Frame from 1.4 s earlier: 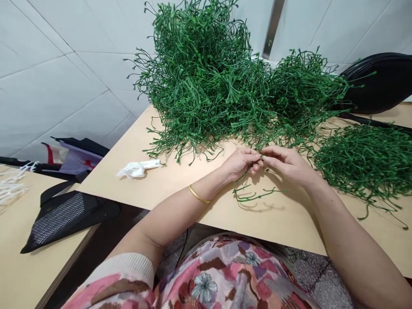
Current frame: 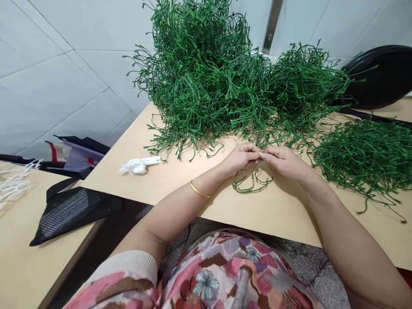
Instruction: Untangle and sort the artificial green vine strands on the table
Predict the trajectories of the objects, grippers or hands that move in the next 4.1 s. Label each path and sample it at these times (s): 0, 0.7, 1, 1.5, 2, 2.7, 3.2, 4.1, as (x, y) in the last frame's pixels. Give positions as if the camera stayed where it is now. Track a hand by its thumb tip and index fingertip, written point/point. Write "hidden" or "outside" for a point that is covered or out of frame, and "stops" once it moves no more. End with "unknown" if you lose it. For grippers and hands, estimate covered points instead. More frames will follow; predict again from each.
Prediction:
long green vine strand: (250, 185) (257, 185) (255, 183) (255, 180) (254, 181) (249, 169) (270, 179) (265, 177)
left hand: (262, 156)/(258, 157) (260, 150)/(251, 152) (262, 148)/(257, 150) (266, 150)/(253, 153) (263, 154)/(256, 152) (240, 143)/(239, 133) (276, 158)/(276, 155) (263, 151)/(262, 145)
right hand: (257, 155)/(268, 164) (284, 158)/(280, 162) (273, 151)/(266, 154) (267, 158)/(262, 147) (270, 156)/(260, 149) (270, 157)/(265, 144) (290, 138)/(268, 128) (270, 152)/(265, 157)

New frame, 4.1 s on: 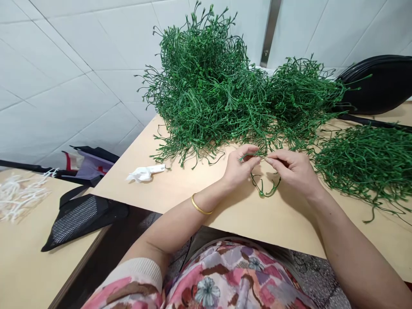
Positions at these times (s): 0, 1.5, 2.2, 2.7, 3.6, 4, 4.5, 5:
left hand: (263, 159)/(261, 153) (258, 162)/(260, 165) (260, 165)/(265, 164) (262, 160)/(263, 156) (257, 168)/(263, 155) (261, 166)/(262, 150) (265, 156)/(260, 149) (264, 156)/(260, 153)

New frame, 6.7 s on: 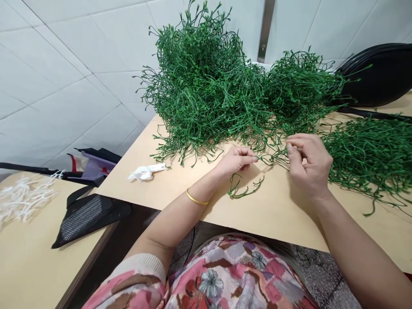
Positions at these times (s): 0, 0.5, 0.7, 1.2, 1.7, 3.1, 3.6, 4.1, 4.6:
long green vine strand: (243, 189) (245, 189) (245, 191) (248, 196) (240, 201) (245, 203) (243, 176) (244, 178) (268, 200)
short green vine sprig: (281, 154) (265, 160) (267, 167) (269, 175) (282, 179) (295, 189) hidden hidden hidden
left hand: (260, 160)/(255, 163) (261, 159)/(263, 150) (259, 163)/(262, 163) (255, 165)/(255, 169) (259, 178)/(256, 181) (258, 155)/(251, 162) (238, 132)/(238, 141) (240, 133)/(239, 143) (258, 150)/(253, 157)
right hand: (289, 150)/(282, 147) (266, 162)/(261, 162) (266, 163)/(261, 164) (259, 164)/(260, 168) (287, 176)/(292, 189) (302, 181)/(299, 195) unknown

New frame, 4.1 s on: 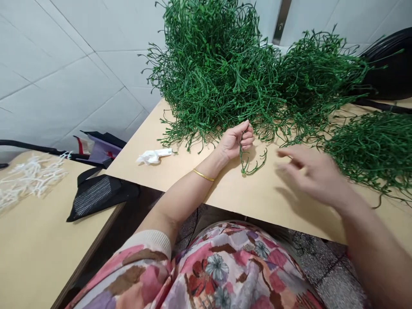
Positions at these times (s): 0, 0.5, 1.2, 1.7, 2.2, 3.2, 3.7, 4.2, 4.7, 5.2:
long green vine strand: (251, 167) (274, 189) hidden hidden hidden hidden hidden hidden hidden hidden
small tangled green vine clump: hidden hidden (298, 138) (258, 148) (264, 136) (277, 150) (263, 156) (266, 155) (266, 161) (266, 157)
left hand: (250, 120)/(249, 131) (268, 139)/(263, 146) (291, 135)/(281, 140) (237, 148)/(244, 150) (249, 107)/(246, 119) (273, 146)/(275, 144) (267, 147)/(265, 152) (268, 146)/(263, 152) (270, 147)/(267, 153) (271, 144)/(269, 150)
right hand: (282, 165)/(277, 155) (288, 209)/(278, 211) (339, 190)/(324, 182) (274, 148)/(266, 135) (281, 144)/(284, 150) (275, 149)/(273, 147) (270, 149)/(264, 147) (274, 141)/(270, 143) (312, 113)/(310, 130) (270, 147)/(263, 145)

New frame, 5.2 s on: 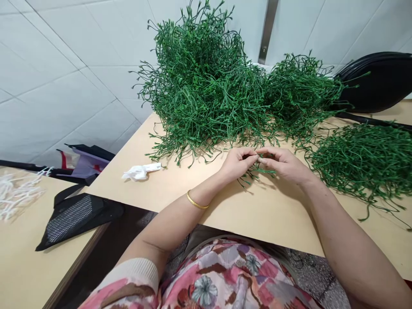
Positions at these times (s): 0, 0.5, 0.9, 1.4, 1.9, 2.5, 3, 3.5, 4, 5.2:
small tangled green vine clump: (256, 171) (255, 172) (250, 163) (251, 166) (257, 164) (255, 163) (255, 168) (255, 166) (254, 172) (252, 170)
left hand: (260, 158)/(259, 163) (255, 161)/(255, 165) (248, 152)/(248, 156) (251, 158)/(250, 156) (250, 161)/(251, 163) (256, 155)/(248, 161) (255, 157)/(255, 162) (257, 156)/(252, 161) (252, 164)/(257, 166) (259, 162)/(256, 160)
right hand: (259, 161)/(253, 158) (260, 159)/(263, 167) (333, 130)/(325, 136) (285, 152)/(274, 144) (269, 151)/(263, 150) (286, 140)/(278, 139) (264, 155)/(259, 156) (264, 154)/(262, 153) (258, 160)/(263, 165) (271, 148)/(272, 153)

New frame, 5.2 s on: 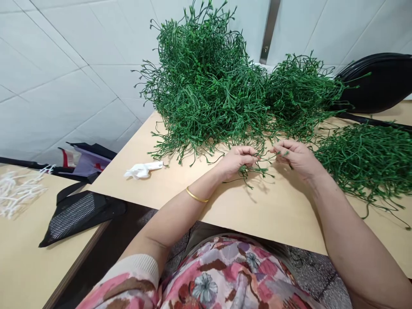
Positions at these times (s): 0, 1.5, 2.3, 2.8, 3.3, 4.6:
left hand: (261, 160)/(258, 159) (265, 157)/(256, 158) (259, 159)/(254, 156) (258, 160)/(253, 161) (260, 160)/(257, 162) (254, 162)/(251, 166)
right hand: (273, 147)/(274, 152) (262, 152)/(269, 157) (362, 127)/(388, 120) (283, 147)/(275, 147) (260, 160)/(255, 156) (260, 164)/(256, 163)

